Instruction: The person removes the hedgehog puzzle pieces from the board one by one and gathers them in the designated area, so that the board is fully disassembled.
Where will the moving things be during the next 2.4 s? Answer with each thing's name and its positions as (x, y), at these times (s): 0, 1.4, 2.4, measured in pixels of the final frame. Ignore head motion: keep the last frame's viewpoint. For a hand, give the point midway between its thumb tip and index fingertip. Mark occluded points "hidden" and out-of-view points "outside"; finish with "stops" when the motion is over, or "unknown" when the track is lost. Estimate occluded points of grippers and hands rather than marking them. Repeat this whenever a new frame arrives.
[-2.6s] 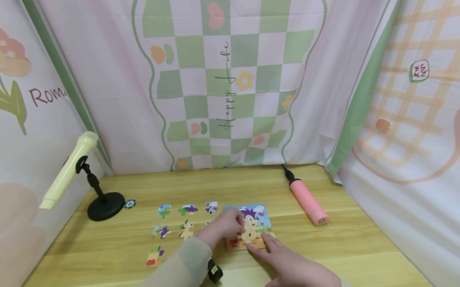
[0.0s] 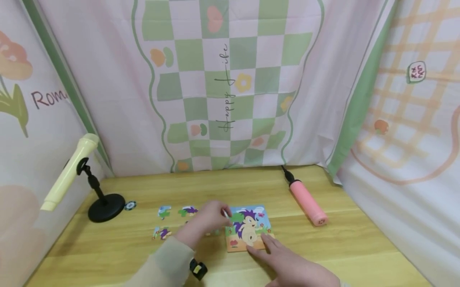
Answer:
left hand: (241, 222) (269, 238) unknown

